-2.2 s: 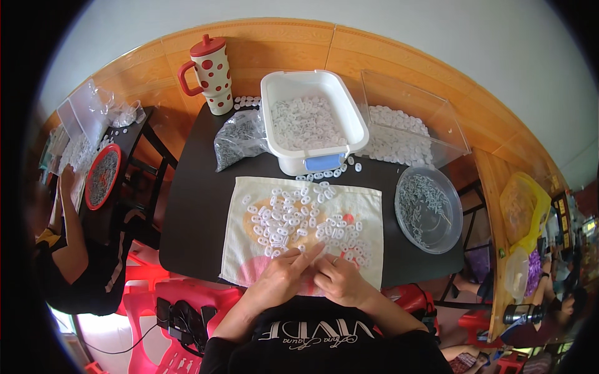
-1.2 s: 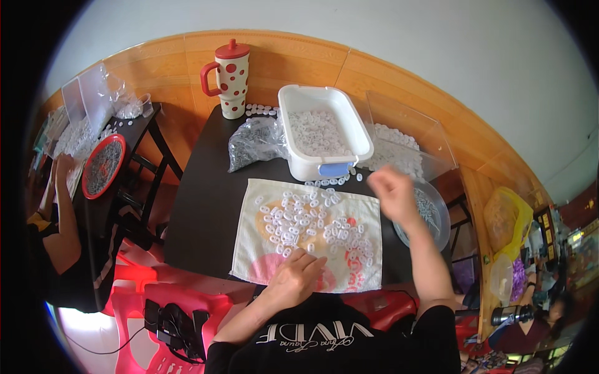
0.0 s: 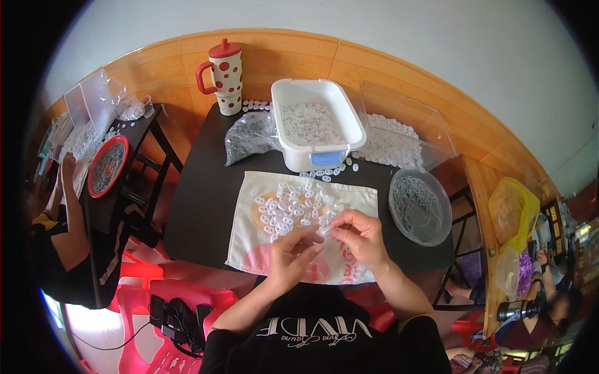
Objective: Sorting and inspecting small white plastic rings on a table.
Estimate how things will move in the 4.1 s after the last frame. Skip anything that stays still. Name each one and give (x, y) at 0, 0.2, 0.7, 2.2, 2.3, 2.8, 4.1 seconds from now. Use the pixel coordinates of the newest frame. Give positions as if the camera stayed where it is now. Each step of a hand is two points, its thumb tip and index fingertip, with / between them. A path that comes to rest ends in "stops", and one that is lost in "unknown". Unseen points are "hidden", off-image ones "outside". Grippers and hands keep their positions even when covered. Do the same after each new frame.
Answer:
white oval plastic piece: (324, 231) (325, 239) (315, 250) hidden hidden hidden (318, 240)
left hand: (319, 249)/(322, 236) (323, 247)/(326, 234) (312, 257)/(315, 250) (286, 244)/(287, 238) (288, 246)/(291, 228) (300, 246)/(285, 210) (311, 247)/(313, 240)
right hand: (332, 230)/(331, 228) (333, 241)/(332, 238) (420, 222)/(421, 216) (361, 251)/(361, 249) (368, 251)/(368, 248) (368, 221)/(368, 216) (326, 240)/(326, 240)

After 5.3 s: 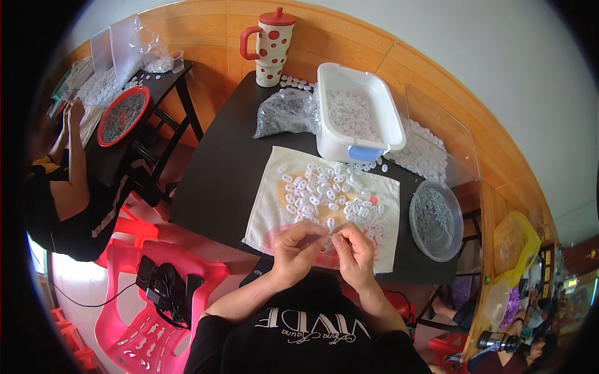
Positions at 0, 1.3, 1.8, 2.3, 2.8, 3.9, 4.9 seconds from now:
white oval plastic cap: hidden hidden hidden hidden (346, 229) (332, 233) (337, 242)
left hand: (324, 241)/(327, 235) (331, 239)/(335, 231) (314, 229)/(318, 224) (316, 231)/(319, 226) (319, 235)/(325, 225) (321, 241)/(326, 225) (326, 249)/(335, 231)
right hand: (335, 235)/(336, 239) (339, 240)/(349, 230) (336, 245)/(335, 236) (344, 242)/(337, 235) (347, 234)/(343, 227) (337, 236)/(333, 228) (341, 244)/(337, 239)

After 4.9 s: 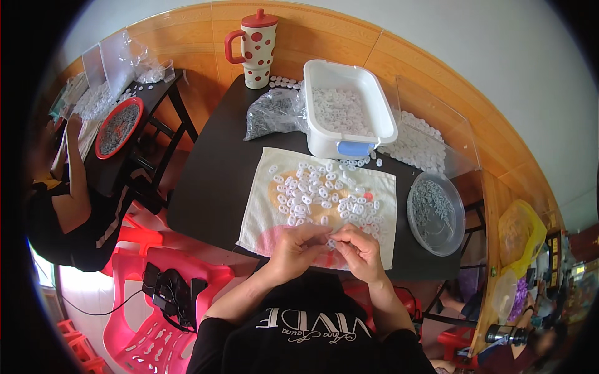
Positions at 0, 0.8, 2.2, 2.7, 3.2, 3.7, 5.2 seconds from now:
white oval plastic piece: (330, 244) hidden hidden hidden hidden (445, 111) hidden
left hand: (322, 248)/(329, 229) (320, 247)/(328, 236) (317, 253)/(325, 248) (312, 254)/(320, 252) (313, 254)/(321, 250) (323, 252)/(329, 244) (323, 254)/(328, 245)
right hand: (336, 243)/(332, 238) (340, 247)/(331, 242) (333, 255)/(337, 259) (335, 264)/(334, 261) (335, 262)/(336, 261) (447, 123)/(447, 125) (337, 211)/(335, 205)

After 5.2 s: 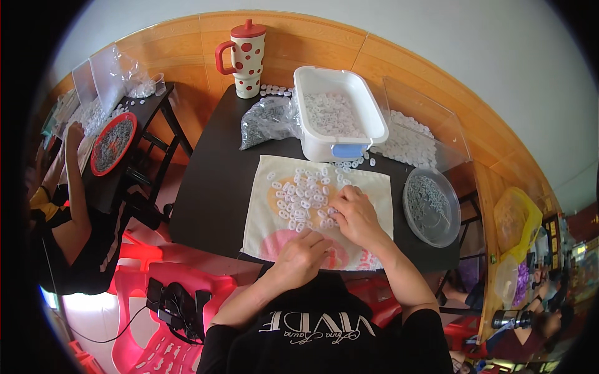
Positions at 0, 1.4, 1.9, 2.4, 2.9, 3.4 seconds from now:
left hand: (325, 255)/(330, 245) (323, 251)/(328, 237) (325, 251)/(328, 229) stops
right hand: (335, 212)/(333, 207) (341, 239)/(341, 238) (333, 243)/(334, 245) stops

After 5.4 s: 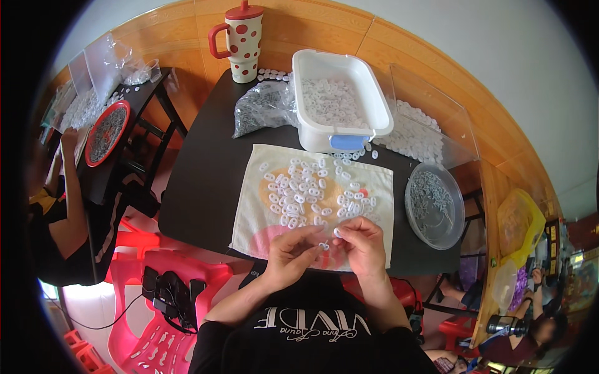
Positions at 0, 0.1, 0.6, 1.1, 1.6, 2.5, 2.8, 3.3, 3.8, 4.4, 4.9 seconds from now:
white oval plastic piece: (324, 246) (324, 247) (324, 247) (323, 247) (325, 245) hidden hidden hidden (417, 147) hidden hidden
white oval plastic cap: (337, 232) (331, 232) (325, 238) (324, 240) (325, 241) hidden hidden hidden hidden hidden hidden
left hand: (317, 250)/(321, 227) (318, 250)/(321, 226) (318, 251)/(322, 225) (316, 252)/(321, 229) (318, 248)/(322, 232) (309, 248)/(320, 237) (309, 250)/(318, 243) (304, 254)/(311, 252) (310, 254)/(317, 246) (302, 259)/(310, 253) (285, 244)/(284, 241)
right hand: (339, 230)/(341, 229) (335, 231)/(337, 232) (329, 236)/(331, 237) (330, 239)/(329, 239) (332, 243)/(330, 240) (331, 247)/(326, 243) (329, 253)/(324, 250) (327, 264)/(328, 261) (425, 156)/(425, 159) (296, 212)/(277, 205) (351, 217)/(345, 213)

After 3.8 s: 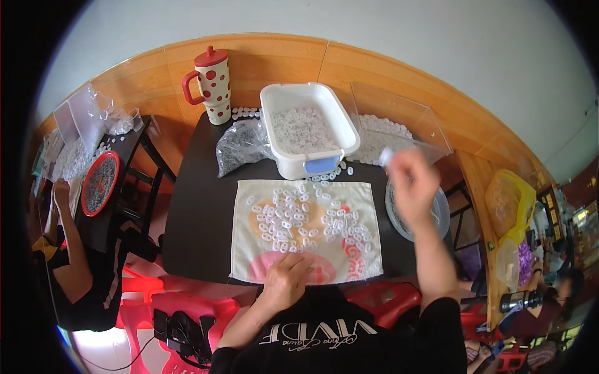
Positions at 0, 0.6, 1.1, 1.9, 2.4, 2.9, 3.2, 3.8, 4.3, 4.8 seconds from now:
white oval plastic piece: hidden hidden hidden hidden (290, 256) (304, 255) (306, 256) (311, 258) stops
left hand: (307, 271)/(312, 262) (300, 276)/(306, 269) (282, 265)/(281, 261) (284, 255)/(284, 246) (290, 261)/(288, 253) (300, 259)/(301, 252) (302, 260)/(303, 247) (308, 262)/(307, 246) (307, 265)/(307, 253) (310, 262)/(307, 245)
right hand: (394, 163)/(394, 165) (287, 234)/(269, 230) (339, 231)/(332, 228) (295, 253)/(290, 250) (420, 211)/(419, 208) (421, 209)/(416, 205) (341, 249)/(338, 247) (316, 252)/(311, 250) (316, 255)/(312, 256) (324, 250)/(317, 243)

